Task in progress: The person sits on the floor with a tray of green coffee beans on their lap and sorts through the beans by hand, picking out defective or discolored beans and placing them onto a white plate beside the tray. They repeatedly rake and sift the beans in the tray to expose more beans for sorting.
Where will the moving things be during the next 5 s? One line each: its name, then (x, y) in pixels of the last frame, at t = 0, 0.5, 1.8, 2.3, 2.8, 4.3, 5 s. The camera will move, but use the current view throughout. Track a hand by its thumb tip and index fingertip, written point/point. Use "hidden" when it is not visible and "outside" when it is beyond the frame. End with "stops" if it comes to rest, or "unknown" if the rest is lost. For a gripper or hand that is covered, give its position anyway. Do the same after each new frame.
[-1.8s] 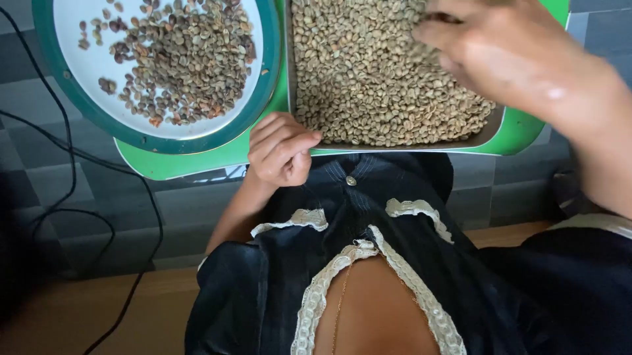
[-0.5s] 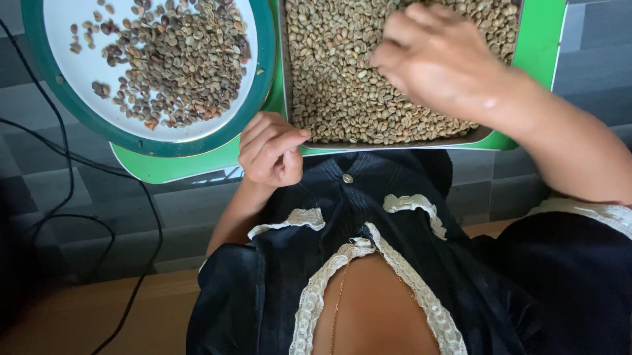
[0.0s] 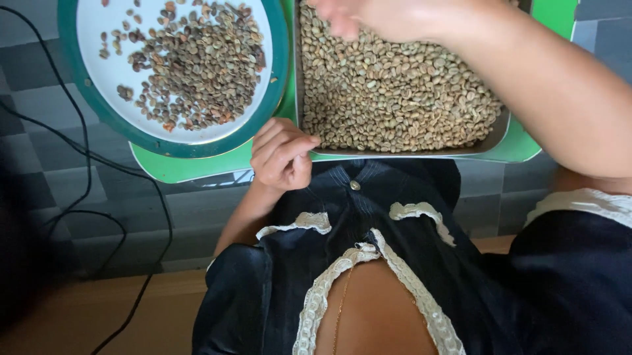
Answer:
green coffee beans: (397, 81) (406, 72) (401, 73) (389, 69) (401, 83) (392, 85) (391, 86)
left hand: (310, 140)/(315, 139) (324, 91)/(317, 26) (339, 105)/(325, 36) (346, 96)/(348, 34) (336, 50)/(357, 48) (325, 22)/(335, 16) (314, 60)/(322, 63)

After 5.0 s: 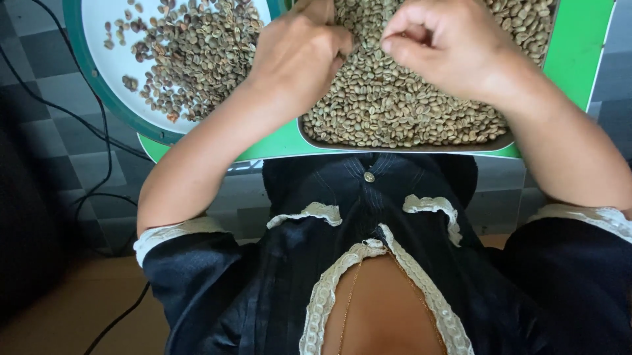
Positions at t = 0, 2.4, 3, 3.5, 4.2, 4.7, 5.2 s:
left hand: (328, 48)/(336, 51) (312, 22)/(327, 11) (357, 4)/outside unknown
right hand: (392, 42)/(391, 47) (417, 5)/(411, 17) unknown

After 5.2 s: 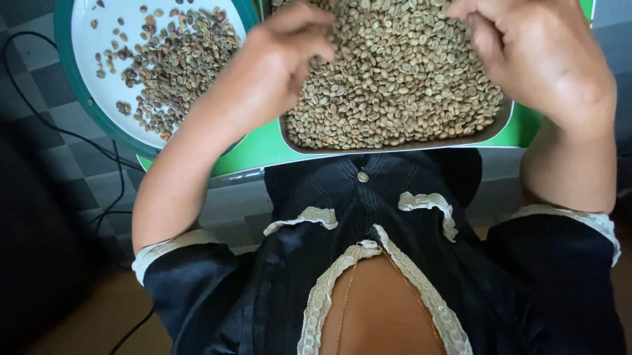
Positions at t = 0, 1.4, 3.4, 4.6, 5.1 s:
green coffee beans: (393, 73) (378, 72) (371, 79) (383, 62) (369, 52)
left hand: (289, 59)/(324, 63) (270, 62)/(278, 61) (259, 86)/(269, 88) (192, 54)/(199, 38) (347, 64)/outside
right hand: (484, 20)/(461, 11) (397, 22)/(398, 28) (307, 22)/(320, 37) (471, 33)/(482, 14) (399, 70)/(347, 4)

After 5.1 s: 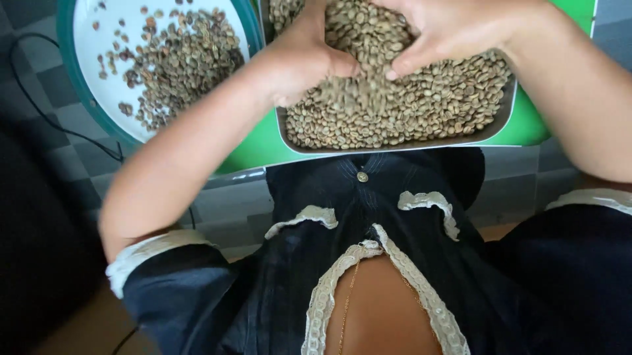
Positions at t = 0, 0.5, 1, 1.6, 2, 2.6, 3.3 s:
green coffee beans: (375, 57) (406, 73) (392, 72) (394, 70) (397, 66) (384, 69) (376, 71)
left hand: (353, 69)/(346, 2) (367, 80)/(397, 51) (310, 71)/(320, 59) (325, 19)/(324, 11) (385, 55)/(403, 57) (301, 55)/(317, 41) (298, 62)/(308, 50)

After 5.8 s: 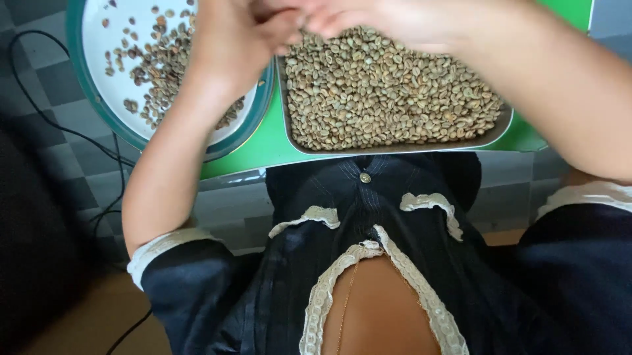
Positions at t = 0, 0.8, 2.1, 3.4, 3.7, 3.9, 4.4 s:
green coffee beans: (393, 83) (397, 74) (375, 73) (399, 79) (395, 76) (402, 71) (402, 71)
left hand: (296, 15)/(300, 3) (362, 88)/(394, 43) (223, 167)/(225, 166) (359, 16)/(360, 35) (358, 22)/(351, 21) (367, 12)/(360, 26) (205, 27)/(237, 30)

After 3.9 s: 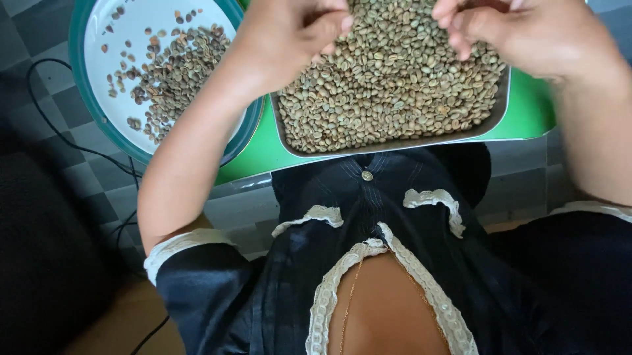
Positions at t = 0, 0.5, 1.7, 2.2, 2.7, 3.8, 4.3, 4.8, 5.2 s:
green coffee beans: (387, 75) (387, 75) (377, 73) (381, 72) (377, 67) (388, 64) (384, 65) stops
left hand: (346, 21)/(341, 35) (191, 52)/(222, 52) unknown
right hand: (463, 24)/(441, 12) (215, 66)/(198, 48) (423, 26)/(421, 33) outside outside outside outside/(451, 10) outside/(393, 1) (417, 11)/(409, 13)

